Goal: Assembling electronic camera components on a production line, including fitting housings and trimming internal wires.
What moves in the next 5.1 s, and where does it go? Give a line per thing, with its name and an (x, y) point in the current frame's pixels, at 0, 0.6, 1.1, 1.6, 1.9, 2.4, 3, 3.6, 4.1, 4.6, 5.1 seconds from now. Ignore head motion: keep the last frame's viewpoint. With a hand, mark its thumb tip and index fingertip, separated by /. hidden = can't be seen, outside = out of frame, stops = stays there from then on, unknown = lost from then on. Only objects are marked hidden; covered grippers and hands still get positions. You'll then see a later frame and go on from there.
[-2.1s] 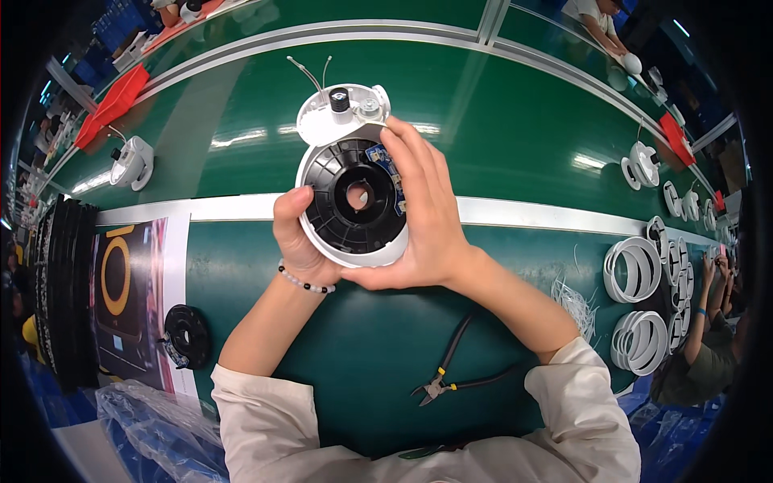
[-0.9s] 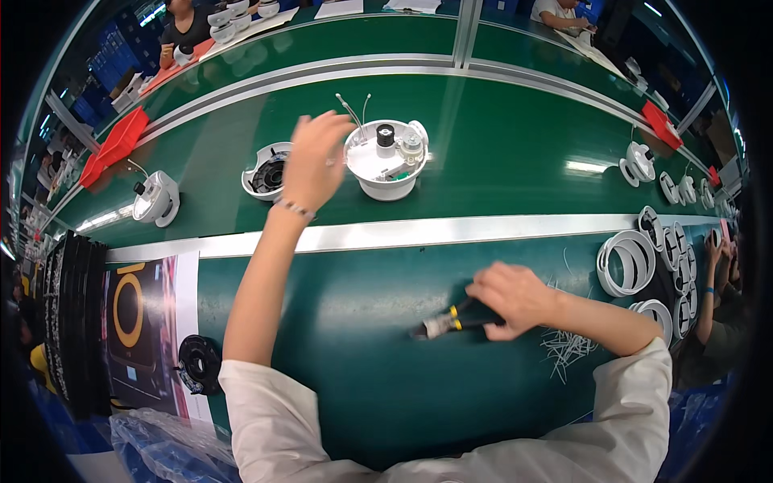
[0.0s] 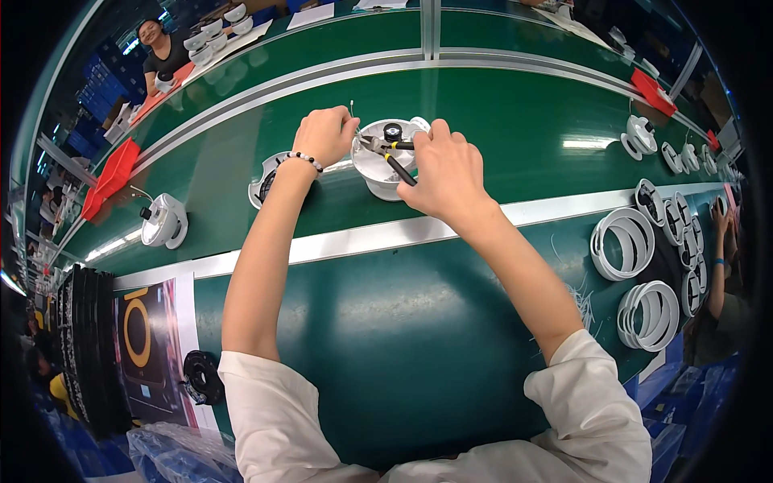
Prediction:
black and yellow wire cutters: (391, 152) (402, 154) (421, 151) (444, 153) (446, 156) (446, 153) (455, 156) (500, 107) (463, 189) (330, 143) (262, 118)
left hand: (355, 121)/(346, 125) (373, 120)/(365, 123) (389, 110)/(380, 115) (418, 107)/(407, 111) (419, 108)/(408, 111) (421, 106)/(412, 109) (434, 106)/(425, 112) (423, 101)/(431, 105) (419, 281)/(426, 268) (203, 187)/(199, 174) (248, 159)/(251, 156)
right hand: (415, 180)/(427, 150) (419, 180)/(434, 155) (436, 175)/(453, 157) (459, 180)/(477, 165) (461, 183)/(478, 165) (459, 180)/(479, 164) (469, 183)/(486, 172) (502, 144)/(517, 126) (470, 227)/(466, 200) (357, 177)/(356, 130) (306, 94)/(267, 91)

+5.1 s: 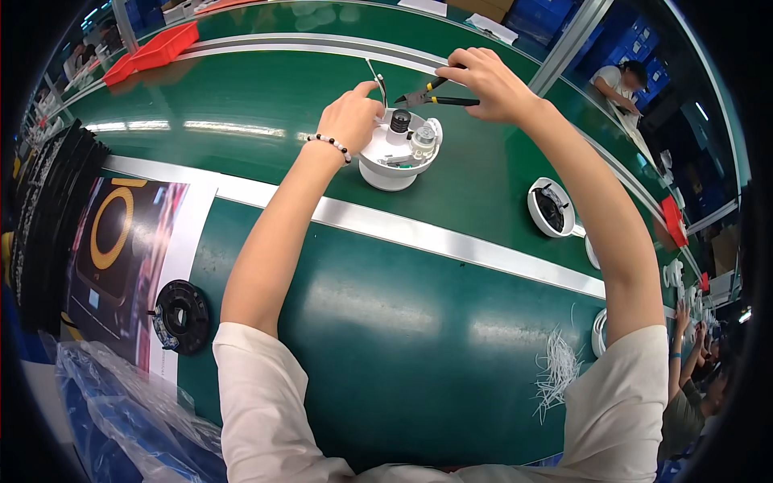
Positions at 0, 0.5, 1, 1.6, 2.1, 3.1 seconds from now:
black and yellow wire cutters: (434, 94) (434, 109) (450, 121) (471, 129) (612, 169) (290, 338)
left hand: (369, 117)/(372, 117) (389, 108)/(386, 108) (412, 109)/(408, 108) (433, 118)/(432, 118) (496, 259)/(497, 256) (338, 402)/(261, 322)
right hand: (473, 100)/(443, 71) (469, 119)/(442, 90) (483, 136)/(463, 102) (503, 146)/(486, 115) (607, 212)/(593, 164) (258, 353)/(262, 334)

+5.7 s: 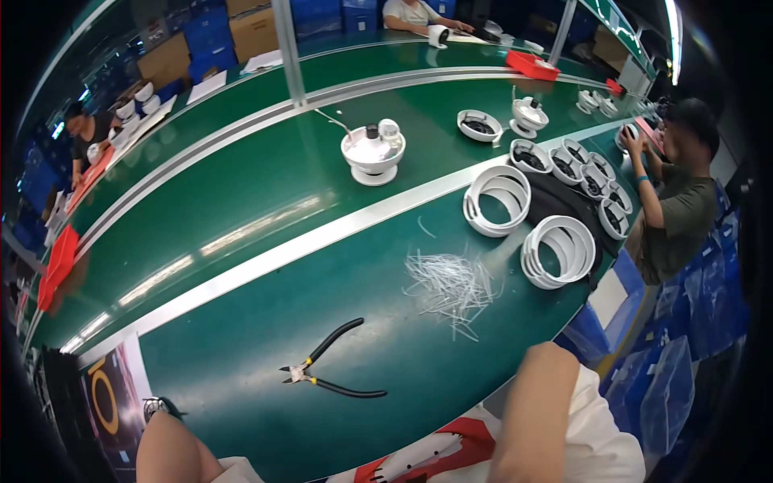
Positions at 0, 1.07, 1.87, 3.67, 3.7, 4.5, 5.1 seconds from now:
white plastic housing ring: (498, 197) (498, 197) (203, 359) (165, 301) (164, 302) (178, 308) (175, 278)
black round insert with circuit board: (161, 411) (161, 411) (156, 429) (171, 303) (170, 304) (183, 309) (176, 279)
left hand: outside/(161, 474) (400, 477)/outside (159, 425)/(146, 411) (161, 305)/(185, 280) (161, 304)/(184, 281) (165, 305)/(196, 282) (153, 287)/(166, 266)
right hand: outside (533, 223)/(529, 218) (326, 319)/(314, 322) (197, 336)/(188, 261) (197, 338)/(187, 263) (213, 341)/(189, 273) (201, 321)/(195, 263)

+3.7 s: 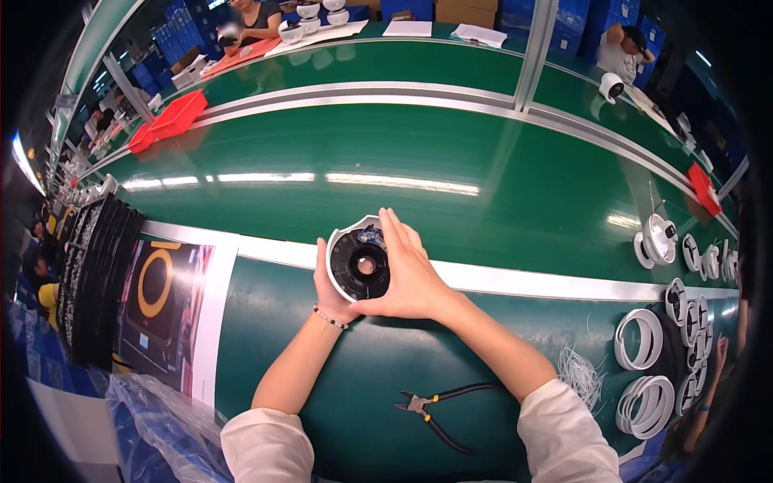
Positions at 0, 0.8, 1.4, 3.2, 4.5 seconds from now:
white plastic housing ring: (362, 260) (371, 271) (352, 213) (591, 232) (591, 232)
black round insert with circuit board: (364, 262) (373, 274) (351, 214) (590, 232) (590, 232)
left hand: (321, 237)/(369, 225) (323, 239)/(382, 235) (308, 205)/(338, 189) unknown
right hand: (358, 306)/(390, 209) (377, 319)/(386, 222) (367, 283)/(407, 218) (381, 329)/(398, 332) (383, 328)/(400, 329)

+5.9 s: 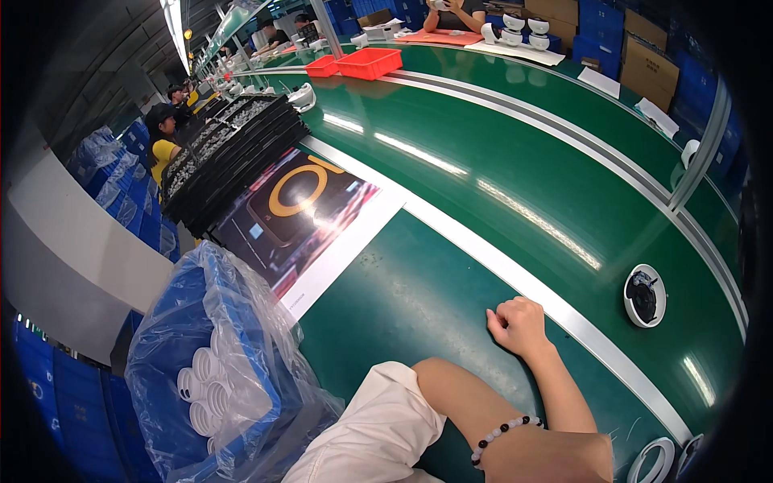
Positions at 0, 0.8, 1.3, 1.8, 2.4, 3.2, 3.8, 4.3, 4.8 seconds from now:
left hand: outside outside outside outside (559, 455)/(599, 434) outside outside outside outside

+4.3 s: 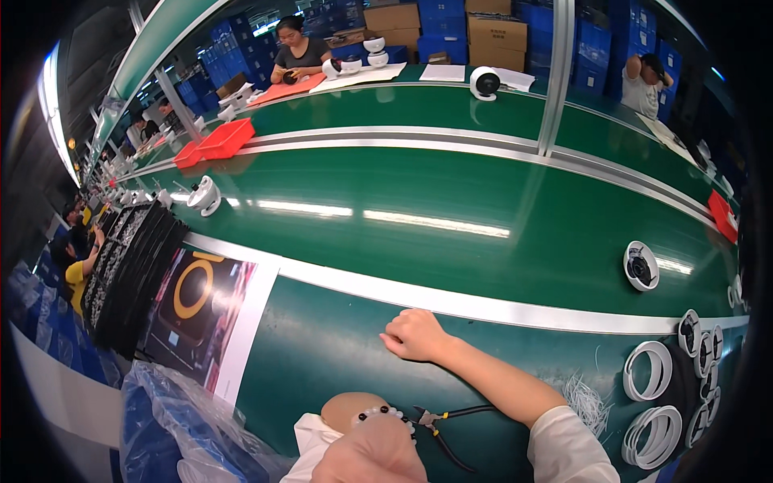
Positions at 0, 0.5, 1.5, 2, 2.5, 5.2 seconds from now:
left hand: outside outside outside outside outside (131, 403)/(110, 408)

